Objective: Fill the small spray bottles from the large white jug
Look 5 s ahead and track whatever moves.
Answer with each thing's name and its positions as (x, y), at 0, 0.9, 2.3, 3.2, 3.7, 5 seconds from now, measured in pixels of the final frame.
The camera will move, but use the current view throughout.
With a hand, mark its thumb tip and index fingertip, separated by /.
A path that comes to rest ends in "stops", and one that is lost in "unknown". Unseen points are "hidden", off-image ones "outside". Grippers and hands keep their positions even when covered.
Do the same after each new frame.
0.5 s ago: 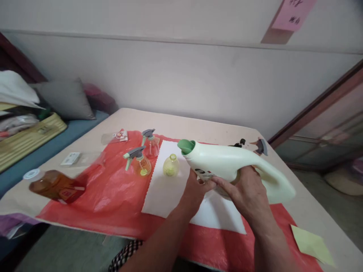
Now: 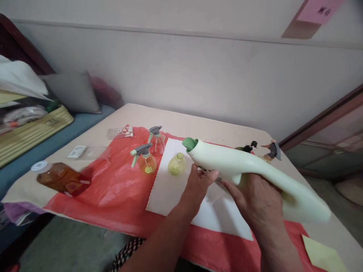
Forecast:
large white jug with green spout: (250, 178) (264, 177) (257, 181) stops
left hand: (217, 171)/(209, 164) (209, 156)/(213, 159) (198, 158)/(209, 159) (193, 157)/(210, 158) stops
right hand: (223, 178)/(241, 162) (233, 174)/(248, 156) (222, 177)/(233, 156) (223, 177)/(232, 158) (223, 175)/(230, 159) (223, 175)/(233, 162)

